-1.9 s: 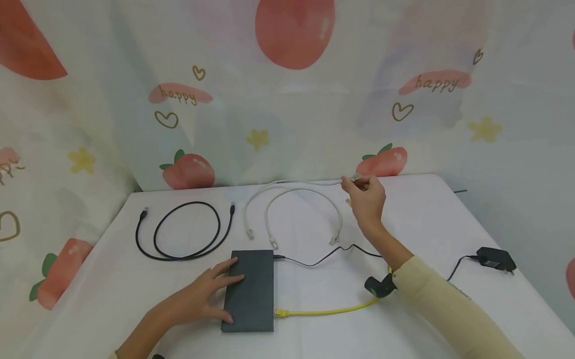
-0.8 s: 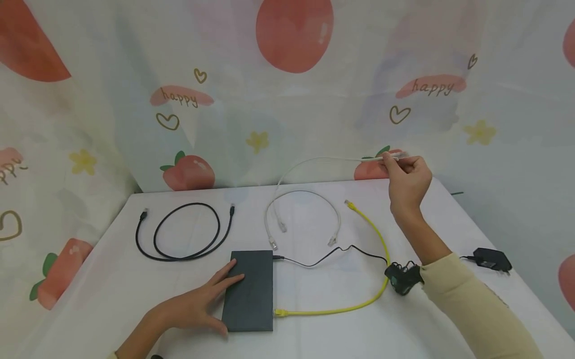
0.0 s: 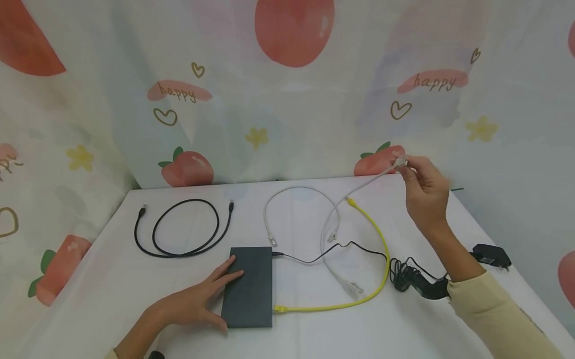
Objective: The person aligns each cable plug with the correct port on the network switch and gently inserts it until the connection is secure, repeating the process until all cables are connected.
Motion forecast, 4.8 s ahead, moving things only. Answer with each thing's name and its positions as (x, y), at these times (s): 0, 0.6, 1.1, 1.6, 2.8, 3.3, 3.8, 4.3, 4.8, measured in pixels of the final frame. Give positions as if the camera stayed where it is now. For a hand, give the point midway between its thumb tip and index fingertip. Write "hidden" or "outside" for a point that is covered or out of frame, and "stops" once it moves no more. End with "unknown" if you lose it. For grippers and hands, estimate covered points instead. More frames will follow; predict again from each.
white ethernet cable: (332, 210) (335, 230) (368, 221) (395, 244) (382, 272) (380, 272) stops
right hand: (405, 164) (388, 175) (356, 218) (328, 261) (298, 295) (292, 297) (290, 299) stops

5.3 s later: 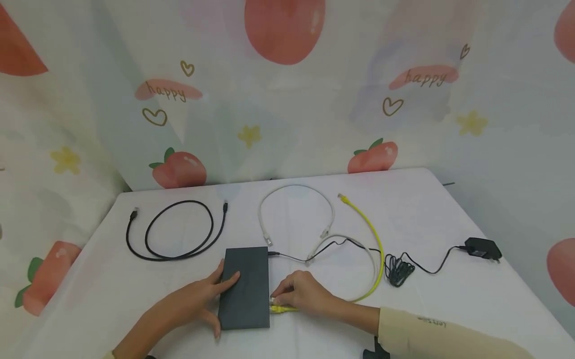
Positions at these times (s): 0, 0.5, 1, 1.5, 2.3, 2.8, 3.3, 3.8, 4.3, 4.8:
white ethernet cable: (296, 184) (296, 184) (296, 184) (296, 184) (296, 184) (295, 186) (311, 187) (322, 190) (335, 190) (360, 195)
right hand: (283, 301) (282, 302) (285, 299) (307, 253) (338, 227) (334, 231) (334, 212) (353, 183) (367, 179) (388, 195)

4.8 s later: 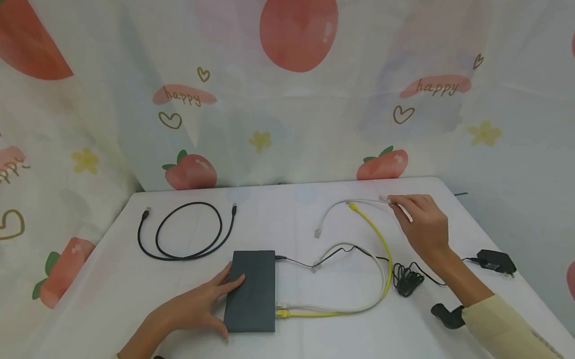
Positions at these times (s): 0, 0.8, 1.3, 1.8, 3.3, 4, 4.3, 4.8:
white ethernet cable: (370, 201) (371, 229) (375, 244) (371, 251) (369, 253) (369, 252) stops
right hand: (399, 202) (350, 271) (321, 291) (305, 295) (297, 295) stops

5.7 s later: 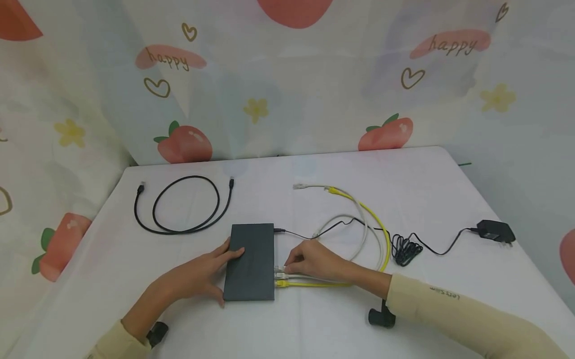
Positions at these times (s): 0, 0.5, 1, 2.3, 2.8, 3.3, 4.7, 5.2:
white ethernet cable: (367, 225) (362, 221) (361, 219) (364, 227) (364, 228) (352, 219) stops
right hand: (295, 270) (294, 271) (293, 270) (293, 272) (289, 262) (283, 235) (257, 187) (249, 170)

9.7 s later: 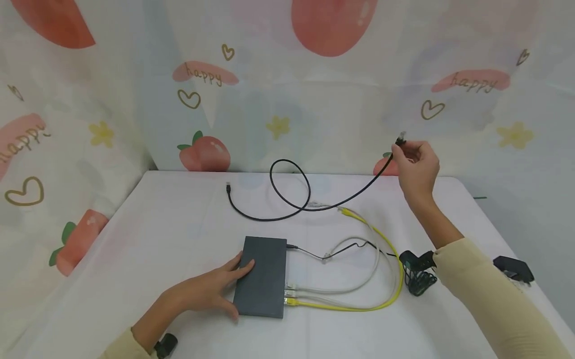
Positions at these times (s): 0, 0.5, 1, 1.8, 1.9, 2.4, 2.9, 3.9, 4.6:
black ethernet cable: (285, 160) (293, 161) (317, 178) (338, 173) (340, 174) (353, 186) (350, 205) (327, 219) (328, 215)
right hand: (405, 146) (402, 166) (380, 214) (337, 263) (335, 266) (325, 277) (316, 278) (307, 280) (306, 279)

